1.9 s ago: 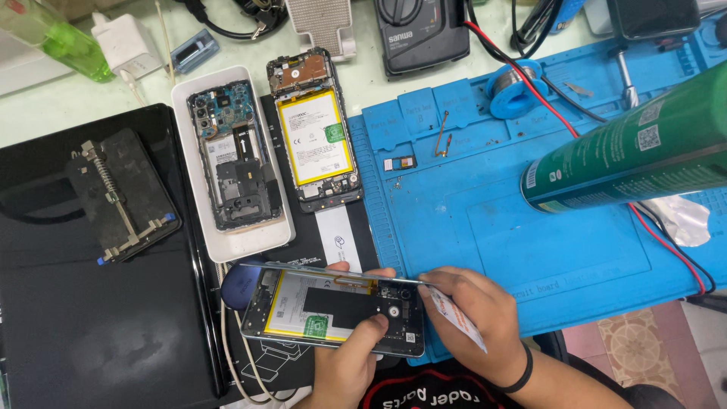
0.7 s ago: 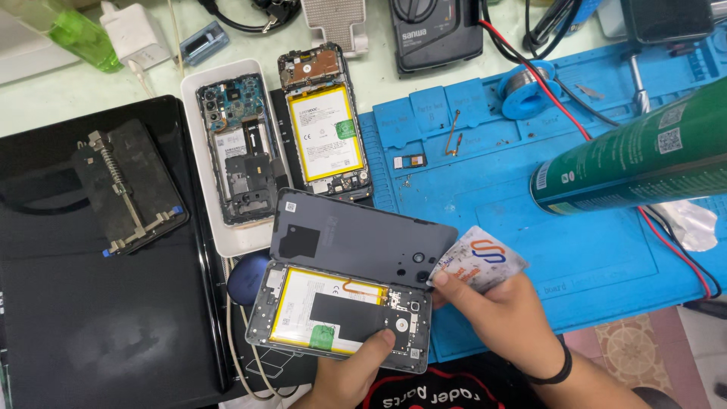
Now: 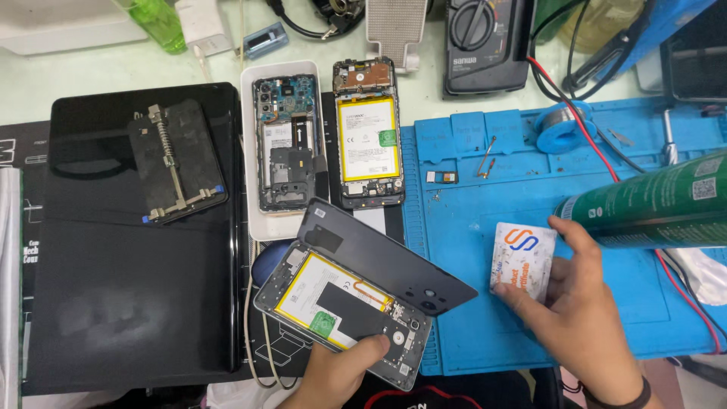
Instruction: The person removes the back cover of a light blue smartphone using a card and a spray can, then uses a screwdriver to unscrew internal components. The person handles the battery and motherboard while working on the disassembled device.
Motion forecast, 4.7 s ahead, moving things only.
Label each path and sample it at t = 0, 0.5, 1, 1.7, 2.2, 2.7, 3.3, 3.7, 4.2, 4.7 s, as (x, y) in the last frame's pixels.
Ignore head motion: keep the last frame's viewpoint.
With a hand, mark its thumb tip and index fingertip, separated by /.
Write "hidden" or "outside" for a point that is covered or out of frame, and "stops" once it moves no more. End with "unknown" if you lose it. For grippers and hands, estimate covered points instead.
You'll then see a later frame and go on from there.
opened light blue smartphone with yellow-edged battery: (342, 317) (357, 312) (370, 318) (283, 318) (302, 317) (303, 319) (306, 319) (286, 324) stops
gray phone back cover: (386, 257) (417, 270) (440, 285) (455, 251) (306, 165) (295, 170) (330, 149) (428, 241) (402, 276) (489, 122)
white plastic card with orange and blue logo: (521, 261) (518, 270) (511, 278) stops
left hand: (378, 344)/(381, 309) (380, 345)/(392, 304) (377, 341)/(409, 308) (289, 337)/(311, 261) (307, 337)/(329, 263) (309, 341)/(332, 264) (313, 340)/(334, 263) (292, 341)/(312, 264) (287, 342)/(303, 267) (289, 336)/(308, 263)
right hand: (499, 290)/(544, 223) (522, 276)/(538, 233) (456, 282)/(434, 268) (478, 252)/(466, 216) (330, 156)/(322, 138) (318, 165)/(320, 124) (362, 144)/(361, 118) (467, 229)/(453, 207) (429, 278)/(424, 247) (537, 113)/(527, 85)

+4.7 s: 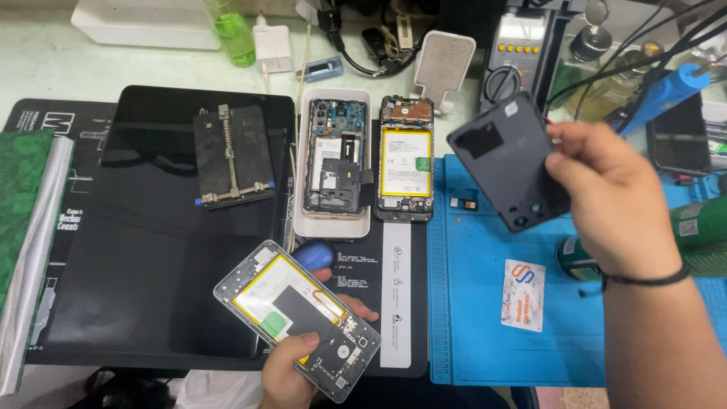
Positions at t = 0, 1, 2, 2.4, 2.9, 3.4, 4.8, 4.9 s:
opened light blue smartphone with yellow-edged battery: (298, 322) (316, 322) (391, 301) (348, 289) (414, 304) (423, 300) (432, 298) (432, 298)
gray phone back cover: (511, 162) (464, 168) stops
white plastic card with orange and blue logo: (523, 295) (523, 295) (523, 295) (524, 296) (527, 297) (534, 304) (540, 322) (535, 332)
left hand: (308, 334)/(326, 270) (338, 343)/(335, 266) (416, 332)/(423, 305) (363, 299)/(360, 255) (427, 324)/(434, 273) (429, 337)/(438, 256) (392, 343)/(357, 272) (394, 343)/(360, 273)
right hand: (551, 162)/(544, 138) (463, 166)/(465, 153) (411, 371)/(449, 284) (495, 332)/(506, 286) (499, 331)/(517, 303) (525, 339)/(535, 295) (536, 353)/(570, 330) (546, 336)/(567, 332)

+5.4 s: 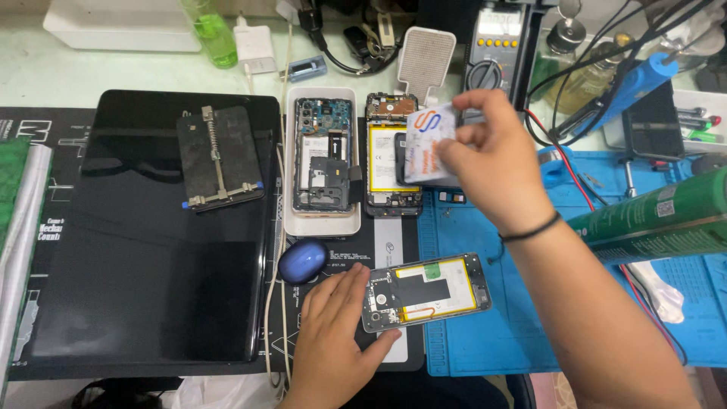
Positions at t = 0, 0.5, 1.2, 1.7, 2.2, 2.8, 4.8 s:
white plastic card with orange and blue logo: (431, 144) (368, 152) stops
silver and black precision screwdriver: (628, 178) (628, 178) (645, 186) (657, 191) (670, 346) (566, 289) hidden
right hand: (444, 150)/(455, 115) (377, 168)/(377, 148) (620, 195)/(642, 186) (615, 203)/(651, 171) (603, 339)/(679, 325) (522, 304)/(604, 268) (496, 294)/(496, 288)

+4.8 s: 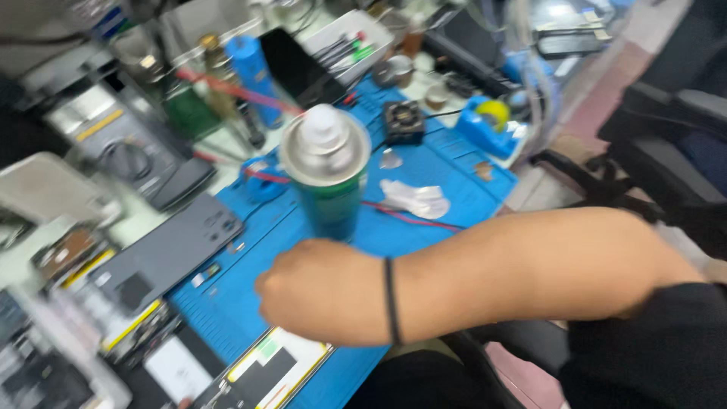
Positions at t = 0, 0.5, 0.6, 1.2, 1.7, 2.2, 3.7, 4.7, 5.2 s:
opened light blue smartphone with yellow-edged battery: (264, 377) (264, 377) (264, 377) (264, 377) (294, 352) (346, 330) (346, 330) (342, 331) (348, 330)
silver and black precision screwdriver: hidden (321, 297) (323, 296) (332, 294) (364, 280) (387, 259) (401, 333) (376, 274) (372, 273)
tall green spray can: (327, 176) (327, 176) (327, 176) (327, 176) (327, 176) (327, 176) (461, 83) (443, 117) (443, 117)
left hand: (272, 397)/(190, 362) outside/(195, 396) outside/(198, 393) outside/(207, 397) (327, 359)/(287, 303) (358, 344)/(321, 249) (477, 140)/(429, 80) (345, 345)/(324, 297) (351, 339)/(323, 300)
right hand: (303, 321)/(301, 315) (336, 292)/(317, 280) (329, 304)/(282, 314) (345, 299)/(343, 279) (370, 292)/(367, 275) (393, 267)/(392, 249) (413, 336)/(418, 324) (390, 281)/(384, 269) (388, 280)/(385, 270)

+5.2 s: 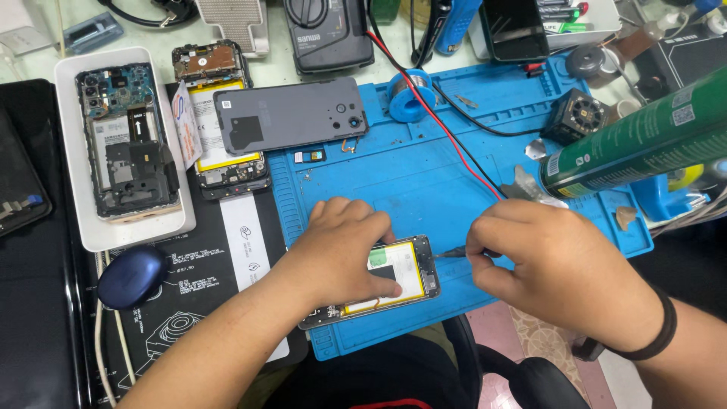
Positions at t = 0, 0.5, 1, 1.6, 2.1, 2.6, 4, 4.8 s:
silver and black precision screwdriver: (463, 251) (459, 255) (469, 249) (484, 268) (479, 265) (491, 256) (451, 250) (481, 247)
left hand: (393, 296)/(386, 246) (394, 295)/(388, 245) (406, 287)/(408, 239) (401, 289)/(407, 249) (401, 289)/(406, 249) (403, 289)/(409, 247) (408, 288)/(413, 247) (420, 314)/(422, 232)
right hand: (476, 267)/(482, 257) (464, 264)/(477, 250) (491, 273)/(489, 254) (499, 277)/(488, 256) (495, 275)/(490, 257) (502, 265)/(505, 249) (463, 261)/(456, 232) (484, 265)/(482, 234)

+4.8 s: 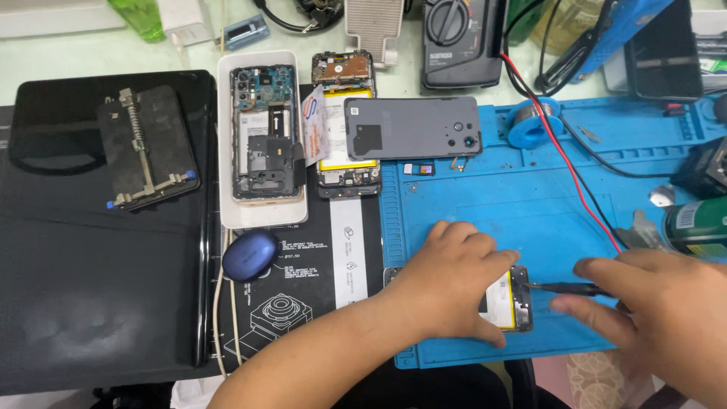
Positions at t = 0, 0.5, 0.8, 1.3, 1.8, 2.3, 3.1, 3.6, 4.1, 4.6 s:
opened light blue smartphone with yellow-edged battery: (458, 300) (457, 300) (457, 300) (459, 298) (389, 303) (329, 307) (336, 308) (335, 307) (334, 308) (329, 310)
silver and black precision screwdriver: (574, 289) (598, 255) (578, 243) (587, 243) (607, 220) (469, 256) (393, 271) (395, 270) stops
left hand: (499, 345)/(514, 261) (504, 277)/(502, 256) (495, 250)/(492, 247) (496, 314)/(498, 221) (387, 348)/(399, 237) (319, 347)/(312, 267) (412, 392)/(394, 317) (415, 392)/(397, 319) (415, 389)/(397, 321) (401, 359)/(385, 315)
right hand: (575, 309)/(576, 275) (613, 262)/(615, 245) (592, 247)/(594, 240) (599, 247)/(600, 241) (632, 222)/(636, 217) (480, 266)/(489, 247) (407, 280)/(428, 267) (435, 284)/(412, 271) (410, 287)/(357, 267) (429, 280)/(415, 265)

